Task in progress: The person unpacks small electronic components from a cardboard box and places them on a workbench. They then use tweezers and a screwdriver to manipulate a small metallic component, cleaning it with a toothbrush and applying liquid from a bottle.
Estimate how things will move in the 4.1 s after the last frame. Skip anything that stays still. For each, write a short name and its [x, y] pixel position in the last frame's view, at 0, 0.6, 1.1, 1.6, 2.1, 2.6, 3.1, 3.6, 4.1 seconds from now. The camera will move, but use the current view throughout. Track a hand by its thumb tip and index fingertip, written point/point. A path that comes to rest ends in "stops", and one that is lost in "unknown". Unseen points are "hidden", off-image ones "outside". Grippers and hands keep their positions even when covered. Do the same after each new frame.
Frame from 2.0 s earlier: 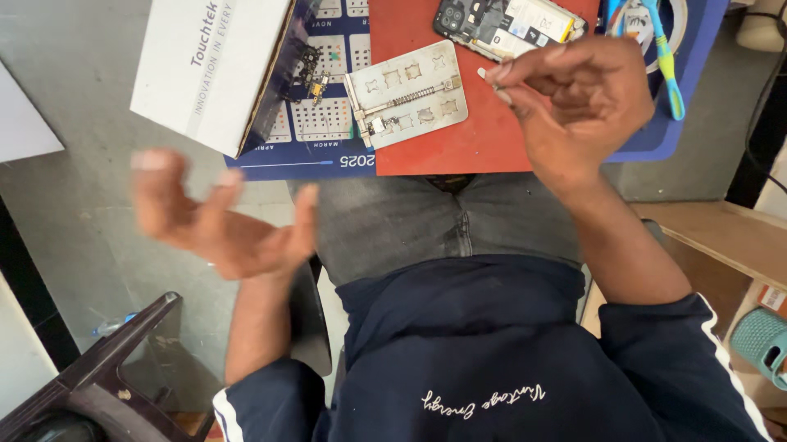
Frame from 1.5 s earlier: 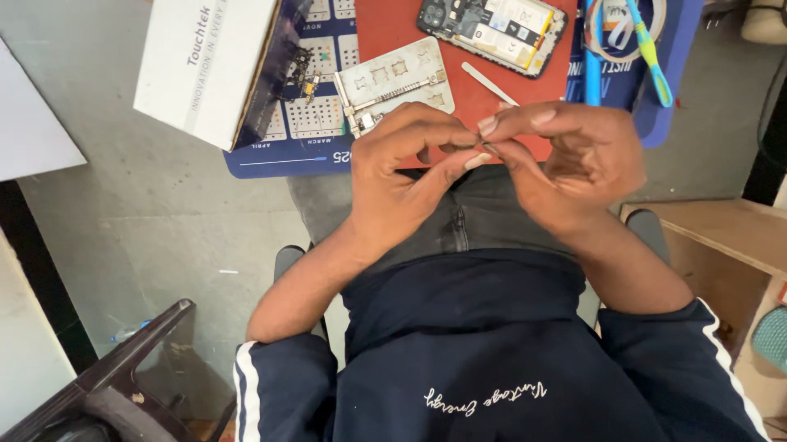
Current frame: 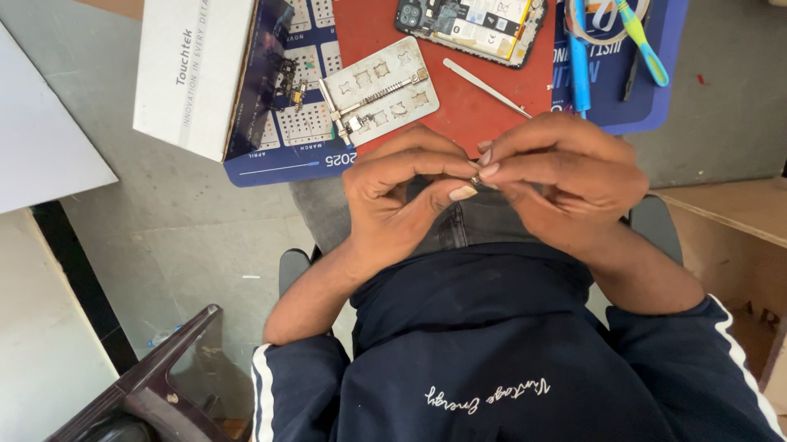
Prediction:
small metallic component: [476, 179] [479, 194] [480, 195] [483, 200] [484, 211] [483, 213] stops
left hand: [468, 183]/[469, 167] [468, 197]/[470, 183] [476, 199]/[472, 184] [479, 200]/[476, 191] [476, 204]/[470, 199] [489, 220]/[475, 199] stops
right hand: [483, 174]/[488, 170] [504, 166]/[502, 159] [485, 193]/[493, 180] [488, 194]/[494, 184] [481, 202]/[494, 195] [479, 208]/[495, 199] [478, 208]/[492, 199] [480, 209]/[490, 205] [482, 218]/[487, 203]

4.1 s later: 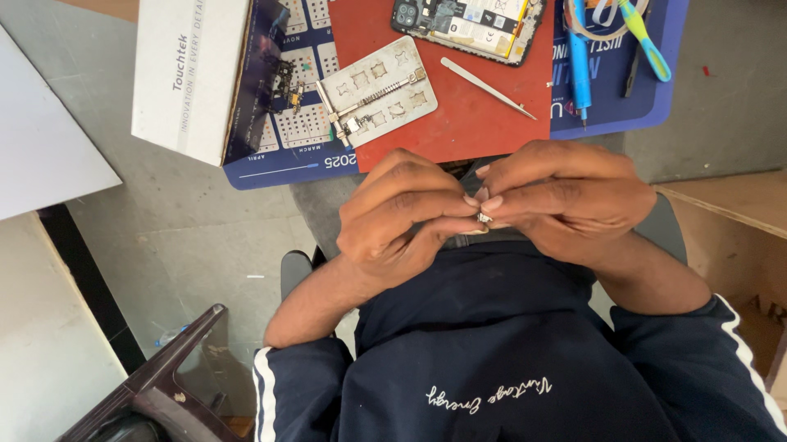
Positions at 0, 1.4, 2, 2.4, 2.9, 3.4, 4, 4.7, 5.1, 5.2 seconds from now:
left hand: [484, 224]/[468, 201] [493, 227]/[475, 207] [480, 220]/[468, 201] [482, 223]/[471, 205] [486, 230]/[474, 211] [490, 239]/[472, 215] [491, 243]/[468, 221] [487, 232]/[475, 215] stops
right hand: [479, 218]/[484, 202] [496, 214]/[487, 203] [486, 219]/[490, 200] [489, 220]/[491, 205] [489, 223]/[493, 211] [491, 218]/[490, 210] [491, 224]/[490, 211] [494, 226]/[494, 214] stops

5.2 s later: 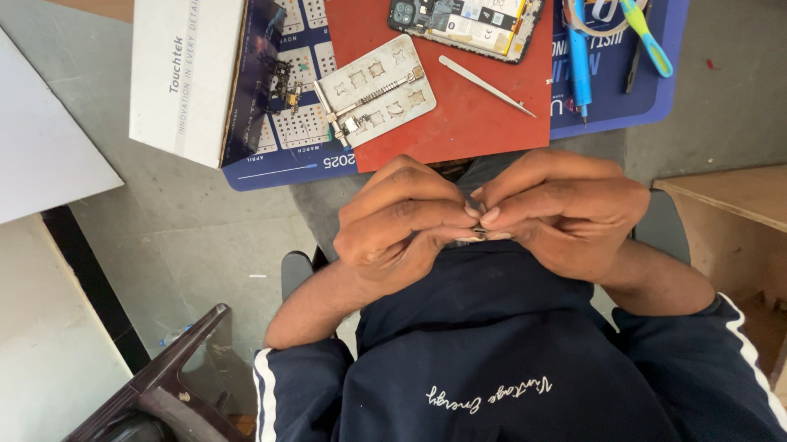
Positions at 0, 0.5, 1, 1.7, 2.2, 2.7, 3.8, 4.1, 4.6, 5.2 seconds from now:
small metallic component: [478, 230] [482, 232] [483, 234] [479, 232] [481, 239] hidden [446, 293] [452, 292] [461, 290] [462, 286]
silver metal tweezers: [486, 86] [486, 86] [486, 86] [486, 86] [486, 86] [486, 86] [639, 320] [626, 328] [624, 331] [629, 325]
left hand: [481, 231]/[471, 211] [488, 242]/[468, 221] [492, 244]/[469, 225] [488, 233]/[475, 213] [483, 242]/[473, 221] [428, 414]/[470, 409] [445, 298]/[429, 291] [452, 295]/[435, 283] [457, 294]/[441, 284] [457, 289]/[445, 279]
right hand: [489, 228]/[490, 213] [488, 222]/[491, 211] [488, 222]/[490, 209] [488, 232]/[491, 217] [484, 232]/[491, 223] [482, 184]/[490, 173] [510, 302]/[523, 291] [491, 302]/[501, 291] [485, 300]/[494, 286] [492, 297]/[502, 285]

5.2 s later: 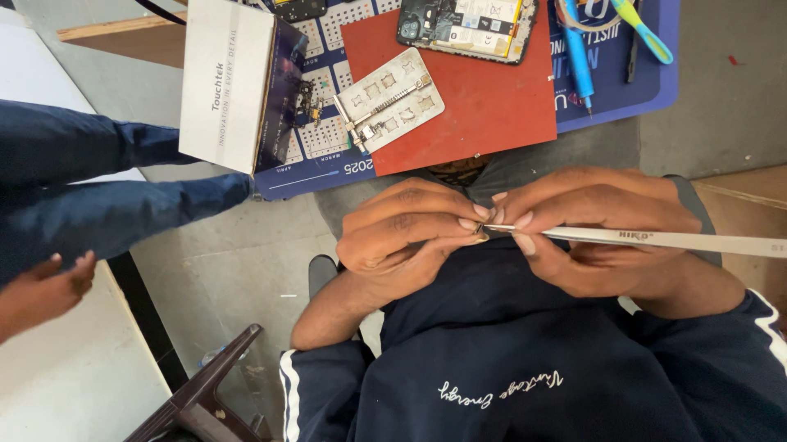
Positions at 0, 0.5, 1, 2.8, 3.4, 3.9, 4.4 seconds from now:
small metallic component: [484, 230] [489, 230] [478, 228] hidden [244, 254] [257, 242] [249, 257]
silver metal tweezers: [647, 238] [646, 259] [660, 263] hidden [484, 105] stops
clear plastic bottle with white cap: hidden hidden hidden [210, 117] [327, 263] [322, 263] [311, 260]
left hand: [481, 234]/[468, 221] [481, 234]/[468, 221] [471, 234]/[462, 222] [174, 263]/[161, 268] [243, 245]/[212, 271] [257, 237]/[224, 258] [249, 246]/[208, 279]
right hand: [514, 239]/[522, 220] [506, 237]/[517, 217] [522, 234]/[539, 218] [190, 194]/[138, 78] [308, 276]/[262, 238] [304, 275]/[260, 234] [305, 276]/[267, 240]

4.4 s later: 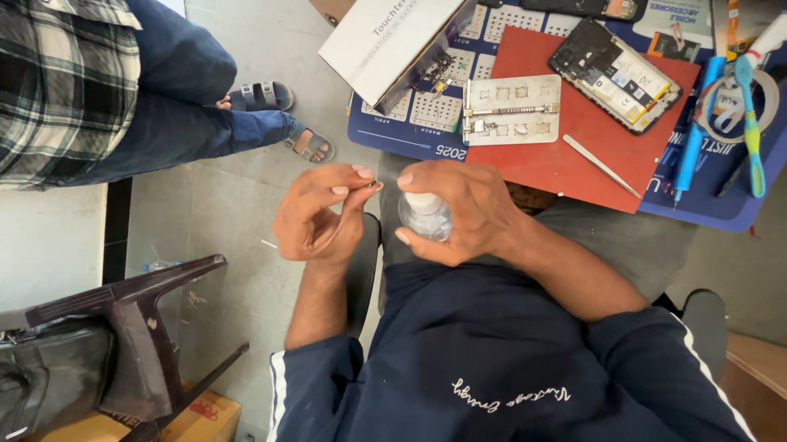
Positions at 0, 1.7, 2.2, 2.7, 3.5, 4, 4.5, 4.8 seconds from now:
small metallic component: [378, 185] [379, 144] [382, 137] [436, 162] [532, 205] [506, 203] [509, 208] [509, 211]
blue and green toothbrush: [751, 129] [751, 129] [751, 129] [751, 129] [692, 189] [530, 239] stops
left hand: [376, 176]/[339, 185] [376, 143]/[374, 136] [374, 137]/[372, 130] [287, 260]/[290, 260] [524, 207]/[524, 191] [499, 204]/[473, 199] [502, 207]/[475, 211] [503, 206]/[477, 216]

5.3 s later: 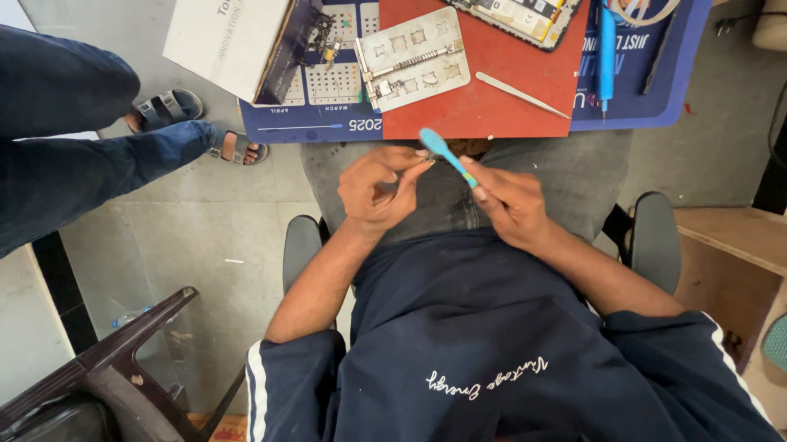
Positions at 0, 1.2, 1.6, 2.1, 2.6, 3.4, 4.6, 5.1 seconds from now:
small metallic component: [434, 157] hidden hidden hidden [436, 195] [432, 197] hidden hidden
blue and green toothbrush: [472, 183] [463, 176] [469, 189] [472, 186] [504, 164] [501, 167] [519, 119] [619, 76]
left hand: [426, 159]/[394, 176] [425, 153]/[403, 166] [429, 161]/[403, 170] [429, 163]/[406, 177] [439, 194]/[414, 198] [436, 197]/[409, 198] [402, 112]/[403, 105] [412, 113]/[411, 109]
right hand: [475, 187]/[468, 160] [468, 182]/[459, 157] [474, 186]/[467, 164] [476, 188]/[466, 167] [496, 176]/[501, 139] [496, 176]/[495, 146] [519, 117]/[512, 80] [604, 69]/[610, 55]

